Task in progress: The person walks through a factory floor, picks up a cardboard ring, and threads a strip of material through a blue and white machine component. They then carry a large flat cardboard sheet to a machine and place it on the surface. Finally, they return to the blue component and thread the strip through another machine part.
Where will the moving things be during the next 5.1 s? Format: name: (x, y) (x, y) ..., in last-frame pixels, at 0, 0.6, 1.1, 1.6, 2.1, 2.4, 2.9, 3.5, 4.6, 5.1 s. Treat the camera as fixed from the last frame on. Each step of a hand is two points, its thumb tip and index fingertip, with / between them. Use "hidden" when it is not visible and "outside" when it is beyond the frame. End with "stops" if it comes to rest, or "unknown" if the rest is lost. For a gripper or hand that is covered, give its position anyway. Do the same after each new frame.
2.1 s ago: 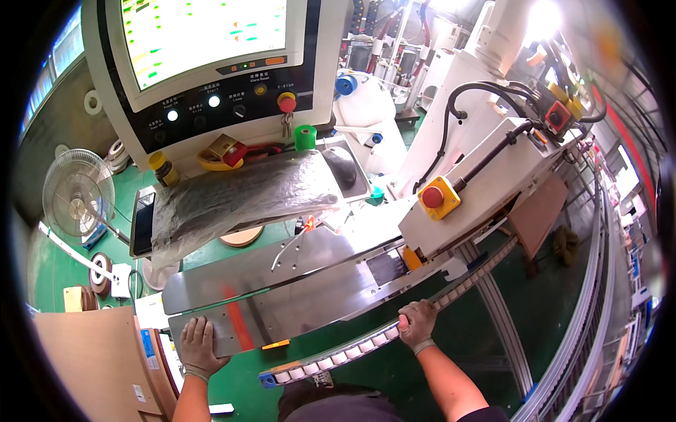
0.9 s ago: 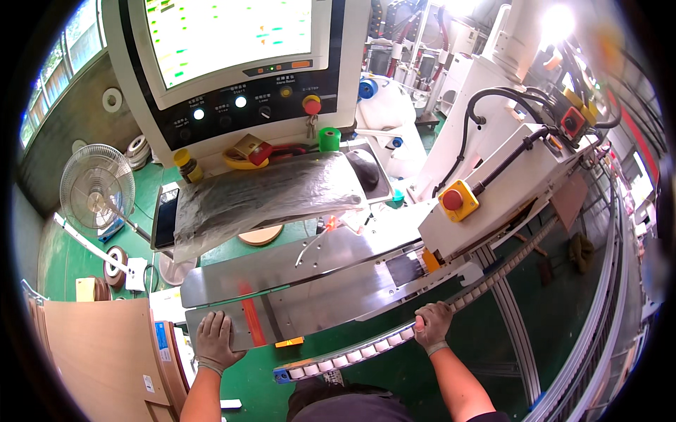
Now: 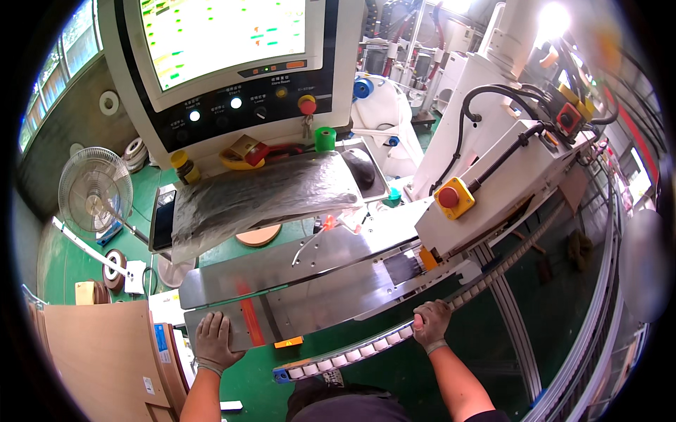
left hand: (244, 350)/(224, 319) (243, 351)/(225, 321) (250, 346)/(232, 317) (243, 379)/(231, 359) (168, 413)/(151, 406) outside outside outside unknown
right hand: (415, 314)/(418, 313) (415, 314)/(418, 312) (424, 310)/(425, 310) (313, 349)/(323, 351) (215, 375)/(218, 366) (208, 392)/(209, 384) outside outside unknown

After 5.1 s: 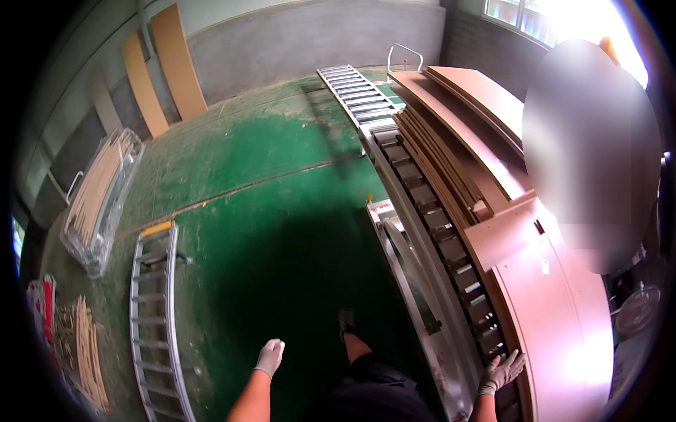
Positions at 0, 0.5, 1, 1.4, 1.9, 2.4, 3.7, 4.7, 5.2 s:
left hand: (283, 344)/(281, 342) (268, 319)/(268, 325) (272, 182)/(268, 188) (295, 136)/(294, 139) (310, 117)/(306, 121) (341, 95)/(340, 98) (415, 96)/(412, 98) (489, 108)/(487, 111) (511, 130)/(507, 131)
right hand: (500, 357)/(519, 351) (347, 230)/(351, 232) (373, 196)/(376, 202) (355, 162)/(358, 171) (381, 135)/(383, 142) (381, 116)/(382, 122) (445, 131)/(444, 129) (486, 137)/(482, 140) (536, 152)/(534, 155)

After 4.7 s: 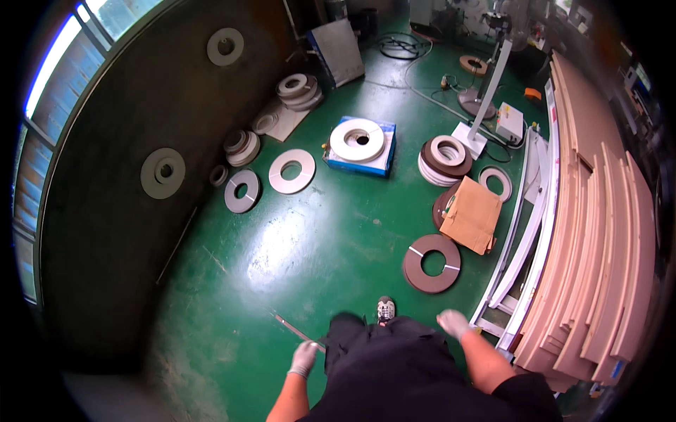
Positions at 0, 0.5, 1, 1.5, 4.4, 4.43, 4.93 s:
left hand: (316, 345)/(316, 344) (316, 269)/(315, 277) (338, 97)/(336, 103) (361, 93)/(359, 99) (470, 9)/(471, 10) stops
right hand: (438, 318)/(443, 321) (421, 198)/(424, 202) (448, 195)/(450, 199) (444, 64)/(444, 68) (477, 26)/(478, 28) (478, 25)/(478, 27) (492, 13)/(492, 15)

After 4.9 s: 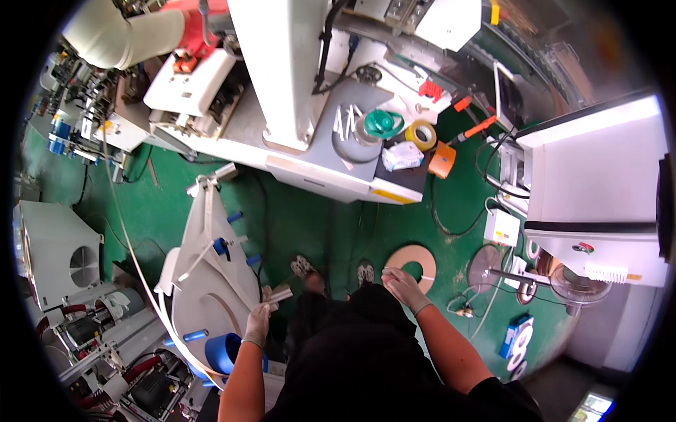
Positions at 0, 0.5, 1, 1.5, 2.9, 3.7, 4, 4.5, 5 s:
tan edge-banding roll: (410, 269) (410, 269) (410, 269) (408, 271) (322, 338) (292, 309) (285, 287) (302, 275) (308, 261)
left hand: (268, 308)/(272, 308) (329, 332)/(330, 332) (330, 319)/(328, 313) (317, 320)/(315, 311) (312, 330)/(309, 325) (252, 310)/(259, 309) (257, 286)/(265, 286) (190, 286)/(199, 280) (298, 288)/(302, 276)
right hand: (386, 280)/(385, 275) (420, 280)/(419, 281) (396, 297)/(404, 295) (389, 269)/(408, 266) (336, 357)/(349, 347) (332, 327)/(345, 310) (330, 300)/(349, 287) (292, 284)/(316, 297) (288, 272)/(305, 256)

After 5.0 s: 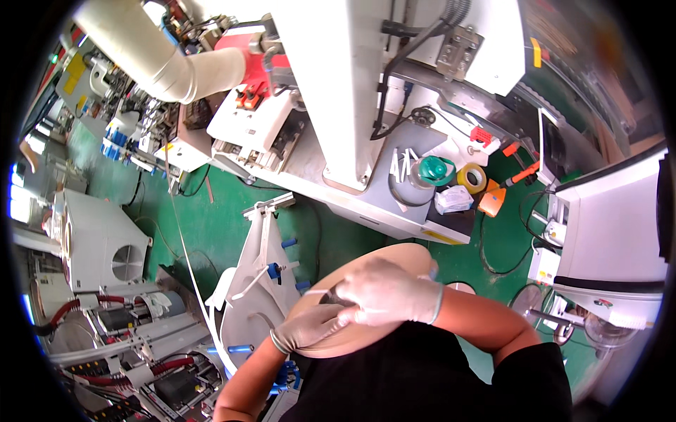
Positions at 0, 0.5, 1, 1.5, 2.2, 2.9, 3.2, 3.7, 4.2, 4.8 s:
tan edge-banding roll: (359, 300) (334, 301) (323, 316) (324, 318) (350, 287) (412, 194) (417, 184) (405, 188) (411, 203) (413, 216)
flat metal blade: hidden hidden hidden (454, 233) (442, 238) (444, 248) (436, 263) (416, 280) (396, 293) (389, 299)
left hand: (347, 321)/(352, 311) (307, 305)/(327, 309) (289, 333)/(307, 332) (300, 347)/(310, 344) (328, 326)/(323, 314) (373, 216)/(376, 218) (367, 172)/(384, 186) (356, 161)/(374, 179) (360, 174)/(380, 185) (370, 225)/(377, 216)
right hand: (341, 310)/(357, 296) (445, 238)/(440, 243) (440, 224)/(448, 219) (445, 235)/(454, 238) (451, 233)/(446, 235) (438, 251)/(434, 254) (432, 280)/(427, 281) (423, 296)/(416, 292) (401, 300)/(391, 308) (389, 303)/(381, 314)

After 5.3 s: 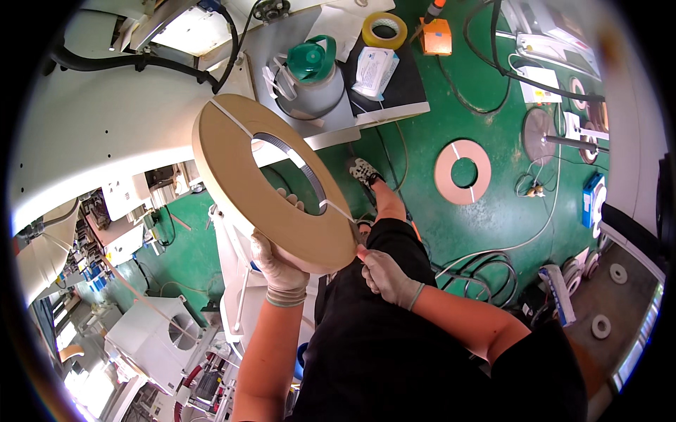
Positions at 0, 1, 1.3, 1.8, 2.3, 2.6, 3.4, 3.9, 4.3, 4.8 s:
tan edge-banding roll: (277, 183) (269, 170) (257, 168) (257, 162) (242, 161) (244, 169) (266, 180) (272, 181) stops
flat metal blade: (358, 241) (358, 239) (358, 238) (356, 236) (389, 170) (309, 168) hidden hidden hidden hidden
left hand: (248, 237)/(265, 193) (243, 206)/(265, 177) (222, 187)/(246, 170) (224, 173)/(246, 162) (205, 160)/(232, 152) (214, 191)/(243, 173) (277, 226)/(281, 203) (307, 240)/(296, 200) (312, 241)/(295, 194) (313, 239)/(293, 193)
right hand: (361, 246)/(361, 262) (366, 240)/(363, 261) (368, 241)/(364, 262) (359, 242)/(355, 258) (393, 176)/(376, 192) (325, 149)/(312, 174) (263, 170)/(271, 186) (274, 176)/(279, 190) (276, 173)/(270, 183) (283, 172)/(287, 188)

